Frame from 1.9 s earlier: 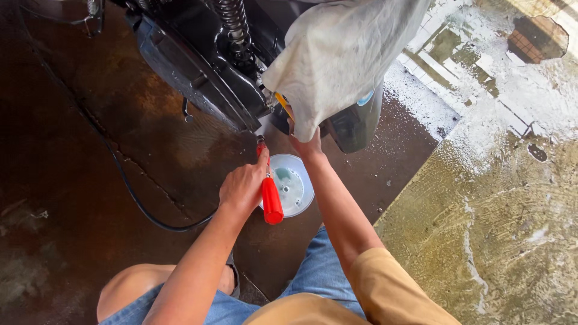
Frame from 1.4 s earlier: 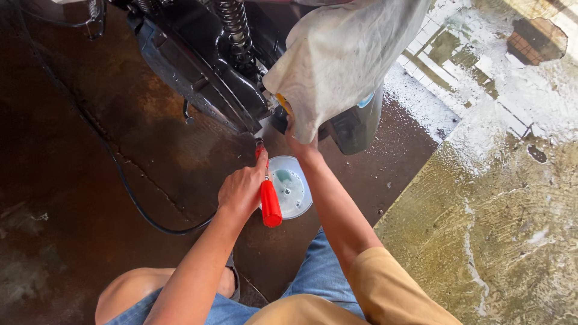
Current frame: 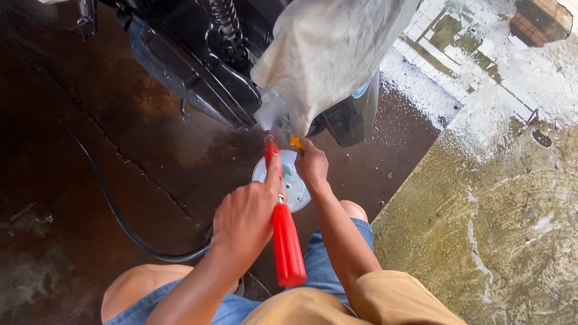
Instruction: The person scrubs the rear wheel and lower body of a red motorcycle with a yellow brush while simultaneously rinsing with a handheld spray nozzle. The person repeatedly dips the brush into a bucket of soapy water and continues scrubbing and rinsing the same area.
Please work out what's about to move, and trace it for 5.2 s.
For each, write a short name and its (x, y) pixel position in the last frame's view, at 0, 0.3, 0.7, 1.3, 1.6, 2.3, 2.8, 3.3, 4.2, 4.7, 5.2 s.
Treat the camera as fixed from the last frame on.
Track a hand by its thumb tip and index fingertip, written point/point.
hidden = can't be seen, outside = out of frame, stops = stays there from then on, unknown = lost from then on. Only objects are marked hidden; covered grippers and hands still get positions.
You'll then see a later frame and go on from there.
red spray nozzle: (280, 206) (285, 190) (277, 188) (266, 207) (274, 209) (233, 172) (219, 157) (207, 143) (199, 141) (193, 139) (176, 138)
yellow-handled brush: (294, 139) (293, 160) (288, 164) (282, 168) (306, 162) (247, 67) (255, 50) (261, 61) (244, 48) (231, 43) (216, 41)
left hand: (278, 192)/(269, 157) (288, 174)/(276, 137) (275, 181)/(266, 148) (266, 198)/(262, 163) (275, 196)/(268, 160) (236, 160)/(232, 116) (214, 151)/(225, 103) (213, 131)/(219, 89) (207, 128)/(214, 86) (203, 127)/(208, 78) (187, 127)/(195, 81)
right hand: (301, 149)/(303, 142) (304, 166)/(308, 162) (280, 191)/(284, 188) (275, 167)/(278, 167) (299, 158)/(303, 155) (270, 70)/(261, 66) (268, 58)/(263, 54) (274, 64)/(271, 60) (267, 54)/(265, 48) (253, 51)/(251, 41) (237, 53)/(236, 42)

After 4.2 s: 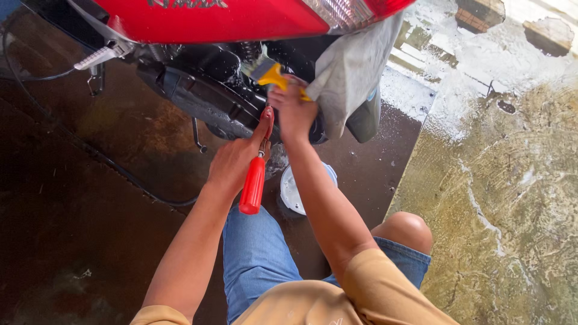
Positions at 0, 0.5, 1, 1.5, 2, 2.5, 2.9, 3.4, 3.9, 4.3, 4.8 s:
red spray nozzle: (260, 157) (256, 157) (244, 159) (225, 174) (211, 162) (221, 161) (186, 166) (187, 158) (190, 157) (190, 155) (184, 160)
yellow-handled brush: (272, 76) (269, 75) (260, 76) (283, 73) (286, 82) (287, 83) (287, 79) (289, 73) (274, 77) (255, 78) (262, 75)
left hand: (265, 146)/(265, 111) (261, 146)/(262, 106) (251, 148)/(252, 110) (238, 156)/(236, 122) (227, 141)/(220, 106) (234, 145)/(227, 110) (199, 145)/(188, 114) (201, 135)/(189, 105) stops
right hand: (292, 78)/(287, 73) (290, 78)/(284, 70) (280, 82)/(275, 73) (293, 89)/(289, 78) (294, 101)/(295, 87) (288, 101)/(291, 92) (286, 95)/(287, 88) (277, 94)/(279, 85) (265, 101)/(266, 93) (268, 100)/(271, 91) (272, 96)/(272, 89)

